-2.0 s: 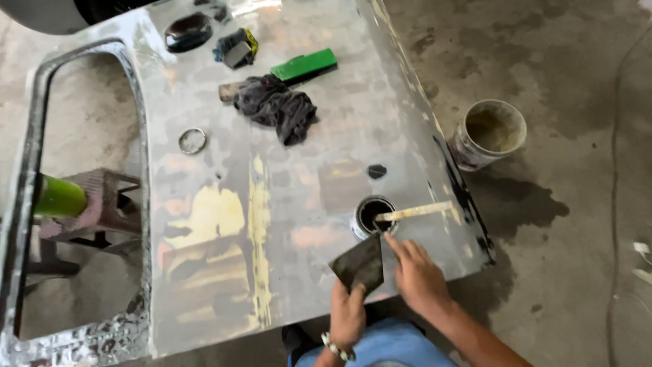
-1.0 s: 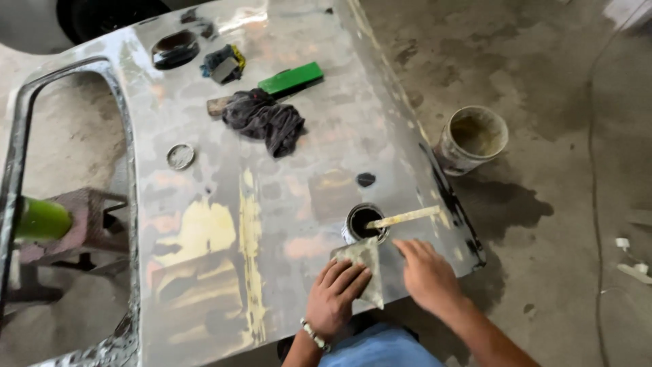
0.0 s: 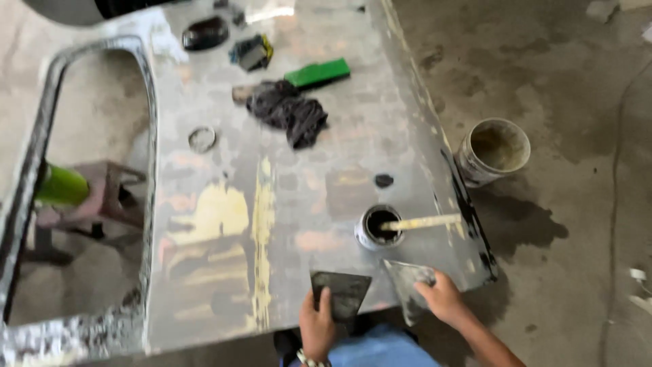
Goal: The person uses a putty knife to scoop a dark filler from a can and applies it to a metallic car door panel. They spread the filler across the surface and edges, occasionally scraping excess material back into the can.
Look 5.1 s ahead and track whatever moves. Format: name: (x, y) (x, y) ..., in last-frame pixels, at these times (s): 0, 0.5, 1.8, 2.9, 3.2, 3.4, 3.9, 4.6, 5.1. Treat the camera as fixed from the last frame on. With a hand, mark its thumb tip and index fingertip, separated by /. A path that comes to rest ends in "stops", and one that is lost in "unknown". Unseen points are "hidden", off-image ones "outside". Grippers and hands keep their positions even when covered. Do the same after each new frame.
flat metal putty scraper: (341, 293) (320, 331) outside outside outside outside outside (226, 347) (250, 359)
flat metal putty scraper: (410, 286) (307, 292) (181, 335) (167, 341) (175, 337) (179, 334) (194, 334) (224, 310) (237, 324)
left hand: (327, 290)/(328, 287) (297, 325)/(303, 317) outside outside outside outside outside/(183, 365) (200, 343)/(211, 338) (224, 364)/(230, 352)
right hand: (417, 284)/(414, 274) (324, 290)/(316, 292) (201, 309)/(191, 284) (201, 304)/(178, 284) (226, 365)/(196, 361) (215, 304)/(199, 285) (224, 314)/(214, 289) (284, 276)/(283, 252) outside

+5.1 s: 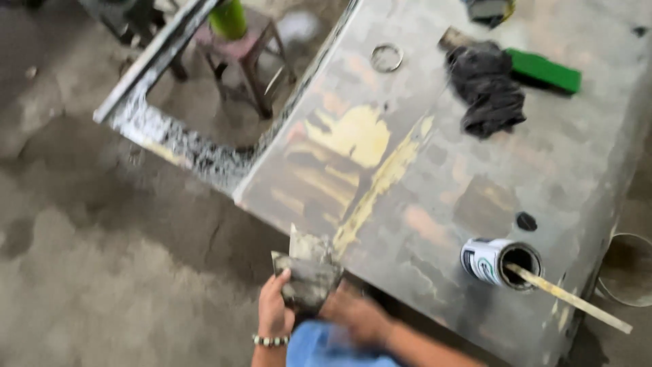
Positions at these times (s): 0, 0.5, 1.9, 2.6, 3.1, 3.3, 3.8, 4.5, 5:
flat metal putty scraper: (306, 282) (345, 310) (386, 273) (402, 275) (383, 272) (376, 271) (356, 269) (311, 294) (292, 292)
flat metal putty scraper: (311, 248) (350, 273) (446, 265) (395, 252) (389, 268) (387, 276) (373, 279) (331, 291) (287, 321)
left hand: (286, 271)/(293, 265) (325, 296)/(333, 289) (372, 271)/(364, 252) (421, 283)/(388, 249) (372, 256)/(366, 241) (381, 275)/(371, 258) (360, 274)/(353, 258) (306, 295)/(304, 276) (285, 300)/(290, 285)
right hand: (334, 329)/(319, 309) (359, 327)/(348, 305) (452, 278)/(453, 257) (404, 285)/(401, 264) (394, 302)/(384, 275) (391, 295)/(379, 265) (373, 301)/(359, 271) (335, 294)/(328, 271) (300, 334)/(292, 303)

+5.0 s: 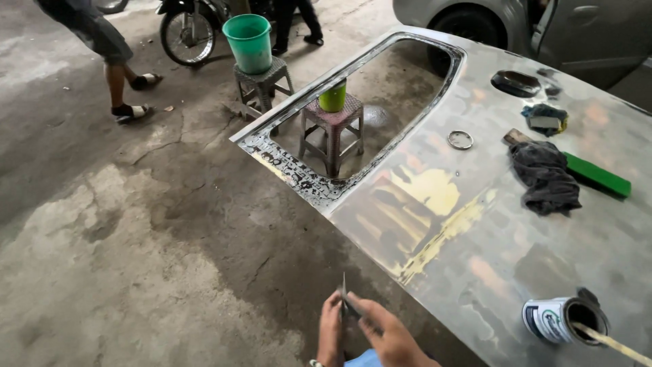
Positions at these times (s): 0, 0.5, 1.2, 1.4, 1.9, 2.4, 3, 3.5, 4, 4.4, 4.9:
flat metal putty scraper: (342, 299) (341, 305) (336, 295) (331, 298) (317, 312) (314, 326) (307, 327) (320, 335) (319, 343) (333, 347) (358, 343)
flat metal putty scraper: (350, 306) (346, 317) (332, 324) (331, 325) (324, 323) (323, 323) (320, 334) (330, 340) (331, 338) (345, 348) (372, 344)
left hand: (336, 304)/(340, 293) (340, 310)/(342, 281) (326, 312)/(347, 290) (327, 316)/(343, 291) (310, 312)/(327, 280) (314, 320)/(321, 288) (309, 325)/(319, 286) (321, 331)/(330, 297) (320, 333)/(331, 299) (333, 339)/(343, 310) (360, 329)/(371, 305)
right hand: (363, 317)/(355, 293) (362, 328)/(346, 298) (349, 343)/(336, 298) (349, 338)/(336, 296) (339, 342)/(322, 305) (335, 324)/(320, 292) (336, 344)/(320, 306) (342, 338)/(330, 301) (344, 337)/(335, 301) (357, 346)/(348, 313) (384, 347)/(372, 313)

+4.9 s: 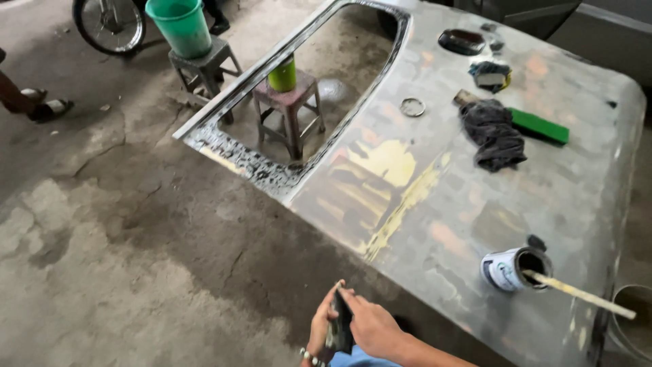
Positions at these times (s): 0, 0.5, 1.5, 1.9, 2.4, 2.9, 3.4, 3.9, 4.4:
flat metal putty scraper: (333, 321) (364, 314) (377, 291) (399, 297) (418, 275) (446, 241) (441, 251) (437, 262) (435, 268)
flat metal putty scraper: (343, 321) (395, 286) (420, 279) (423, 256) (383, 227) (401, 242) (411, 258) (413, 271) (413, 278)
left hand: (333, 308)/(342, 283) (356, 287)/(371, 288) (371, 251)/(376, 257) (405, 261)/(406, 266) (385, 237)/(383, 246) (393, 243)/(397, 236) (413, 259)/(404, 223) (418, 259)/(412, 228) (416, 266)/(416, 239)
right hand: (354, 322)/(341, 291) (397, 274)/(399, 267) (425, 263)/(423, 268) (434, 242)/(426, 245) (427, 285)/(413, 269) (451, 237)/(440, 225) (458, 277)/(431, 235) (446, 260)/(433, 237) (444, 263)/(431, 239)

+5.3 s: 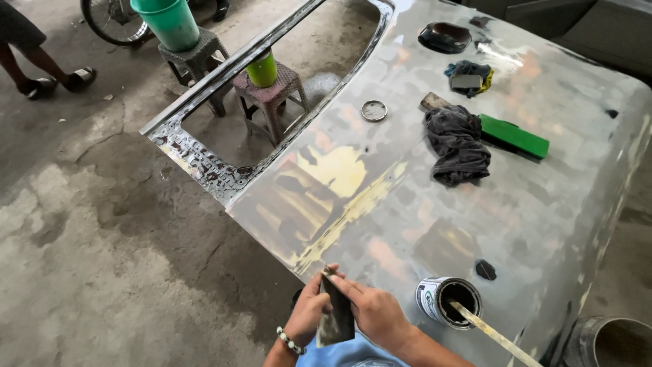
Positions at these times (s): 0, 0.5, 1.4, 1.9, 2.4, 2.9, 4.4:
flat metal putty scraper: (339, 309) (335, 313) (326, 334) (320, 344) (273, 332) outside outside
flat metal putty scraper: (325, 314) (322, 317) (316, 338) (312, 343) (263, 361) outside (180, 359)
left hand: (328, 300)/(337, 268) (325, 303)/(331, 268) (318, 325)/(319, 287) (314, 332)/(317, 291) (259, 357)/(259, 315) (155, 354)/(182, 342) outside/(193, 341)
right hand: (348, 303)/(331, 279) (343, 299)/(329, 279) (327, 313)/(312, 292) (324, 324)/(305, 300) (278, 345)/(270, 321) (248, 357)/(246, 352) outside/(181, 357)

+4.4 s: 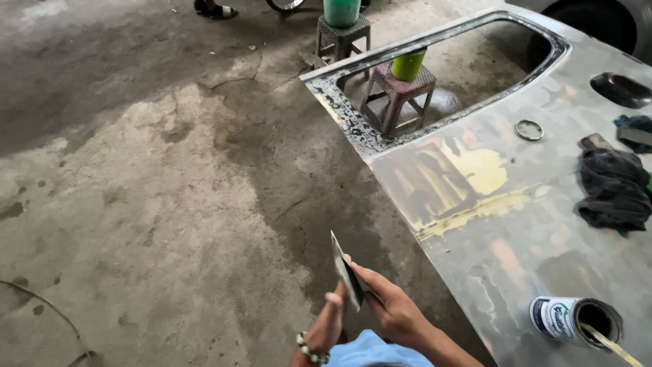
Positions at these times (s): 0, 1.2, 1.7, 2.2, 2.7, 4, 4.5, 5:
flat metal putty scraper: (356, 279) (323, 294) (331, 290) (358, 304) (346, 300) (332, 296) (336, 297) (343, 303)
flat metal putty scraper: (342, 267) (313, 264) (324, 279) (328, 280) (327, 264) (325, 284) (329, 295) (334, 302)
left hand: (325, 297)/(343, 260) (315, 281)/(320, 243) (329, 299)/(328, 251) (314, 278)/(301, 255) (330, 271)/(323, 242) (325, 286)/(329, 248) (329, 292)/(330, 254) (332, 295)/(338, 258)
right hand: (366, 296)/(352, 263) (335, 300)/(318, 271) (340, 279)/(329, 247) (352, 285)/(339, 274) (343, 294)/(333, 268) (345, 298)/(327, 270) (348, 295)/(334, 260) (354, 297)/(340, 265)

